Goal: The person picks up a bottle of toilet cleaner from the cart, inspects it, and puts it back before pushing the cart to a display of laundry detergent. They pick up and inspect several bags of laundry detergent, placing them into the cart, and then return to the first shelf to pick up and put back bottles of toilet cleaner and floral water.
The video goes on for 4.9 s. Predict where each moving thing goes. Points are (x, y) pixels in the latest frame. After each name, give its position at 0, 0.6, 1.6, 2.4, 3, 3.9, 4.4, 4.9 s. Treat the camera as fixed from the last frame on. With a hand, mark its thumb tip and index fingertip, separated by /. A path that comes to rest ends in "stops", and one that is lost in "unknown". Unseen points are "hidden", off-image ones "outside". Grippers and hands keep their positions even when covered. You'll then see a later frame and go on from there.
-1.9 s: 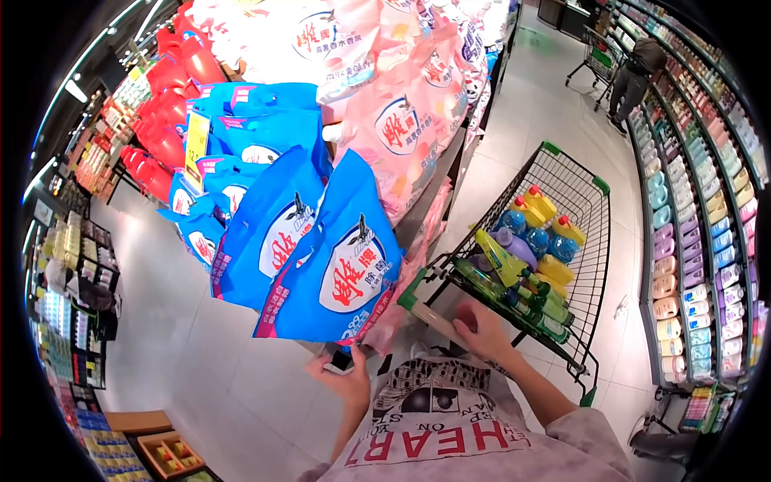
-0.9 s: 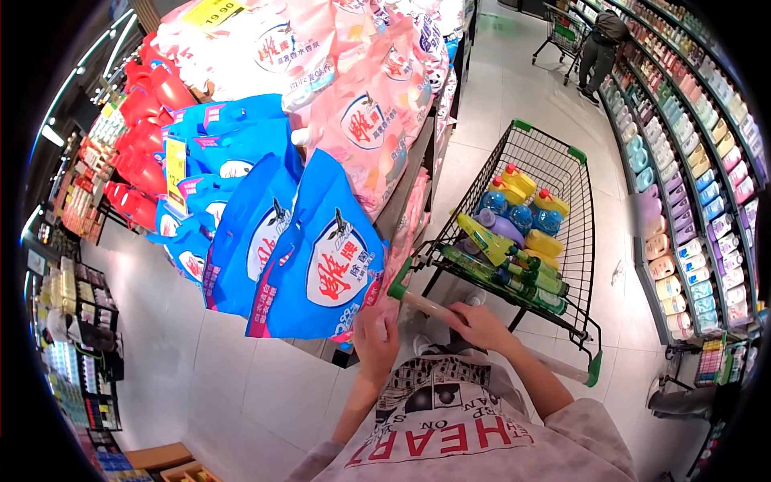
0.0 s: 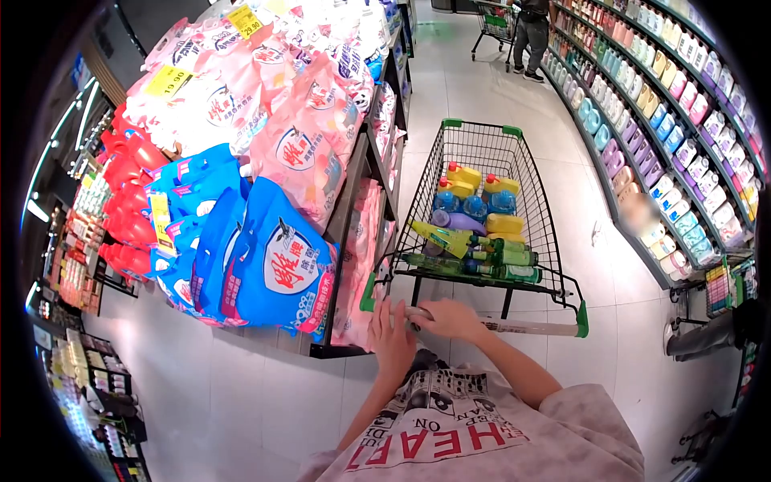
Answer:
shopping cart with green trim: (479, 223) (496, 273) (416, 436) (329, 463) (278, 469) (212, 465) (185, 442) (161, 419)
left hand: (407, 331)/(403, 303) (417, 389)/(418, 366) outside outside/(280, 480) (245, 461)/(248, 459) (211, 455)/(215, 455) (172, 414)/(175, 413) (163, 400)/(166, 400)
right hand: (415, 320)/(427, 316) (431, 379)/(445, 370) (344, 437)/(357, 438) (277, 438)/(290, 452) (249, 431)/(258, 444) (200, 416)/(207, 429) (183, 402)/(187, 411) (163, 385)/(166, 394)

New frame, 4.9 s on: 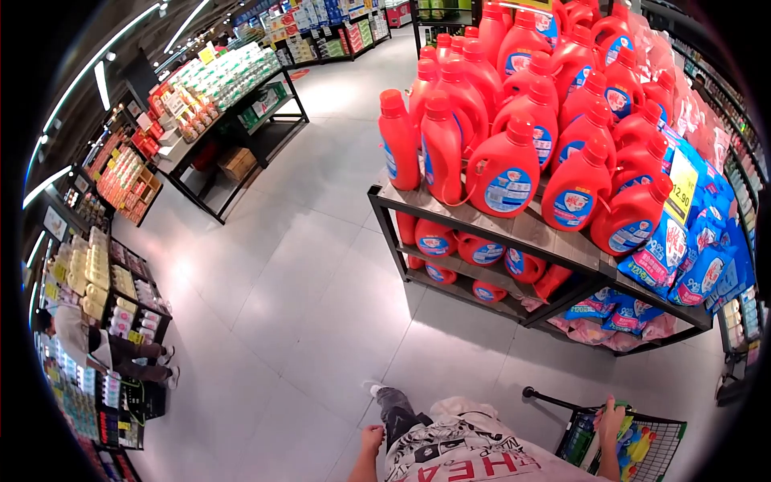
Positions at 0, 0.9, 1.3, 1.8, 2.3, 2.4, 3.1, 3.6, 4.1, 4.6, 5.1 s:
shopping cart with green trim: (624, 446) (481, 455) (418, 422) (349, 355) (298, 292) (294, 277) (282, 223) (290, 183) (288, 152) (302, 132) (319, 110)
left hand: (381, 428)/(383, 427) (294, 343)/(297, 343) (270, 283)/(273, 285) (271, 242)/(273, 244) (273, 192)/(274, 194) (281, 183)/(283, 186) (307, 136)/(309, 139) (322, 123)/(324, 126) (337, 100)/(337, 103) (366, 83)/(366, 85) (407, 68)/(409, 71)
right hand: (612, 396)/(604, 410) (442, 365)/(434, 378) (386, 313)/(379, 324) (341, 246)/(330, 255) (314, 198)/(303, 208) (311, 187)/(301, 196) (323, 144)/(313, 149) (333, 118)/(323, 122) (339, 96)/(332, 100) (352, 82)/(345, 84) (370, 67)/(364, 68)

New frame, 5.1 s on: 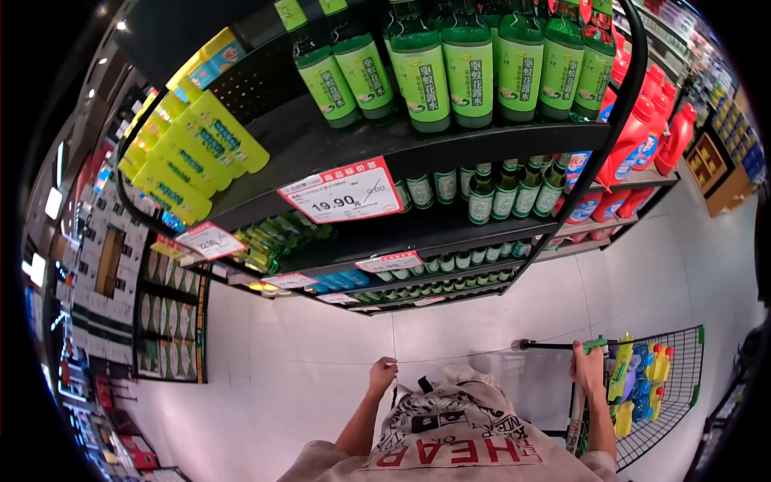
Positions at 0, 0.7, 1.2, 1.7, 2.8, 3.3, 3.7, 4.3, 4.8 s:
shopping cart with green trim: (638, 388) (543, 423) (500, 436) (477, 433) (467, 406) (476, 392) stops
lime-yellow spray bottle: hidden (474, 392) (474, 392) (474, 392) (474, 392) (456, 357) (454, 359) (384, 350) (348, 314)
left hand: (394, 366)/(395, 362) (454, 342)/(464, 332) (395, 352)/(408, 352) (361, 352)/(365, 353) (332, 333)/(340, 333) (332, 332)/(337, 333) (331, 331)/(337, 333) (325, 347)/(335, 331) (317, 352)/(325, 332)
right hand: (577, 342)/(576, 362) (433, 358)/(437, 365) (363, 350)/(368, 355) (329, 352)/(336, 357) (311, 360)/(324, 362) (431, 368)/(449, 364) (426, 373)/(444, 372) (344, 350)/(367, 353) (286, 313)/(314, 302)

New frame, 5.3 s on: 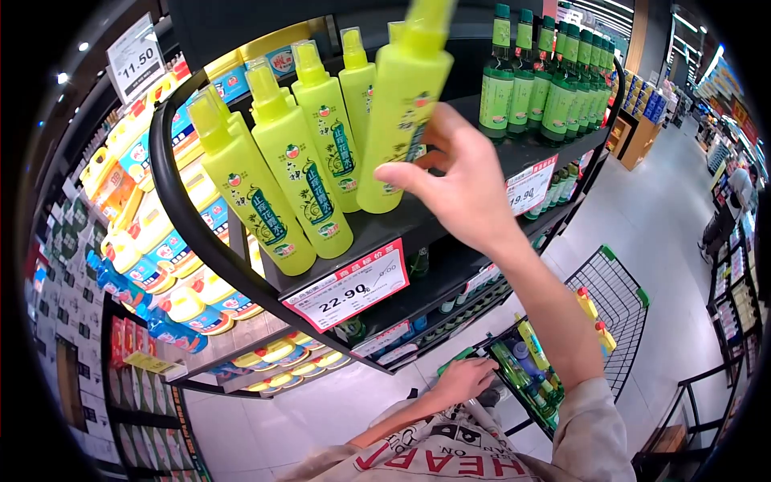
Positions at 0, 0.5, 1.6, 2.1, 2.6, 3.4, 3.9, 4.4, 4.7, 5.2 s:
lime-yellow spray bottle: (401, 114) (358, 143) (348, 161) stops
lime-yellow spray bottle: hidden hidden (537, 339) (535, 342) (560, 344) (530, 335) (609, 301) (442, 110) (407, 126) (391, 131)
left hand: (491, 377)/(495, 366) (491, 378)/(494, 369) (495, 374)/(497, 368) (496, 373)/(498, 369) (500, 378)/(504, 366) (509, 379)/(504, 355) (509, 380)/(513, 361) (506, 377)/(507, 367) stops
right hand: (382, 170)/(401, 113) (353, 188)/(363, 138) (538, 339)/(548, 332) (540, 351)/(542, 344) (548, 362)/(560, 351) (509, 349)/(524, 336) (585, 314)/(597, 292) (423, 161)/(443, 115) (397, 169)/(415, 131) (387, 174)/(410, 133)

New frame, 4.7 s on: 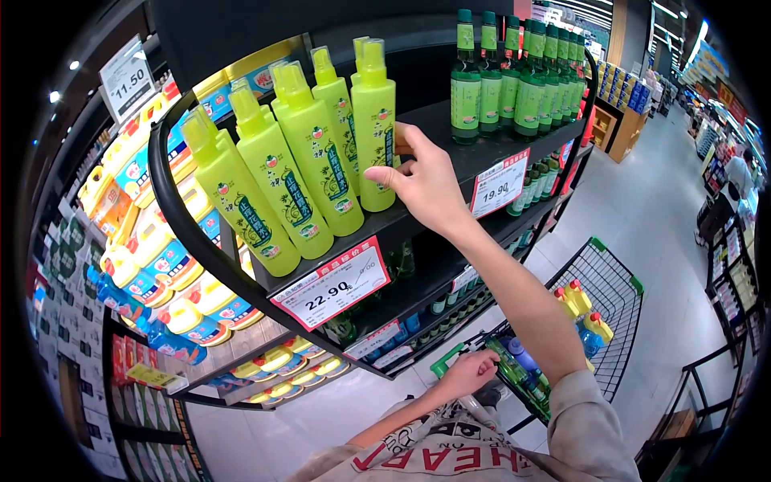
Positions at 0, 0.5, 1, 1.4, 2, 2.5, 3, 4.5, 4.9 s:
lime-yellow spray bottle: (375, 133) (361, 138) (365, 149) stops
lime-yellow spray bottle: (536, 334) (536, 334) (536, 334) (536, 334) (534, 335) (539, 332) (572, 305) (396, 120) (401, 135)
right hand: (368, 172)/(383, 136) (359, 177)/(380, 139) (557, 209)/(564, 200) (532, 343)/(539, 334) (536, 347)/(538, 341) (540, 344)/(543, 336) (571, 332)/(583, 317) (385, 173)/(411, 142) (463, 178)/(494, 144)

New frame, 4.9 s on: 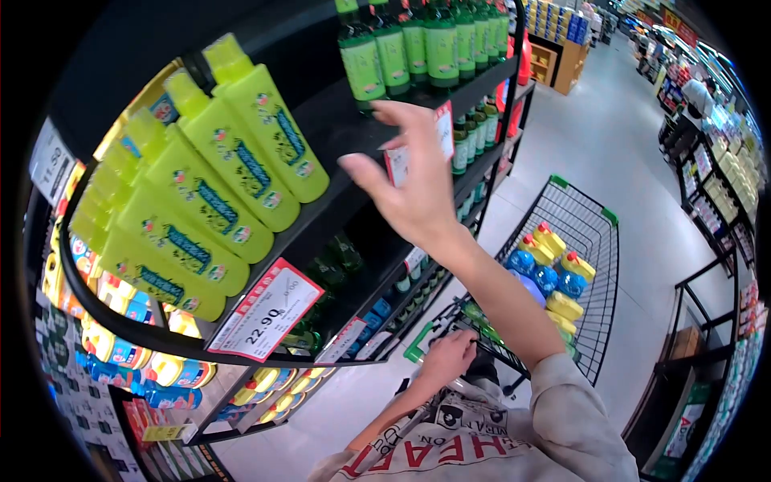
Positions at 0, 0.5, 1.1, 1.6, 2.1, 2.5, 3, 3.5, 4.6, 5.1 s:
clear green bottle with teal cap: (487, 321) (487, 321) (484, 317) (536, 268) (335, 305) (316, 317) hidden hidden hidden hidden
clear green bottle with teal cap: hidden hidden hidden (484, 323) (484, 323) (484, 323) (484, 323) (484, 323) (517, 292) (380, 271)
right hand: (357, 165)/(386, 112) (533, 311)/(538, 307) (489, 333)/(494, 316) (530, 298)/(534, 276) (329, 334)/(329, 299) (317, 335)/(319, 302) (318, 340)/(317, 304) (482, 290)/(487, 282) (528, 312)/(530, 294) (373, 303)/(369, 265)

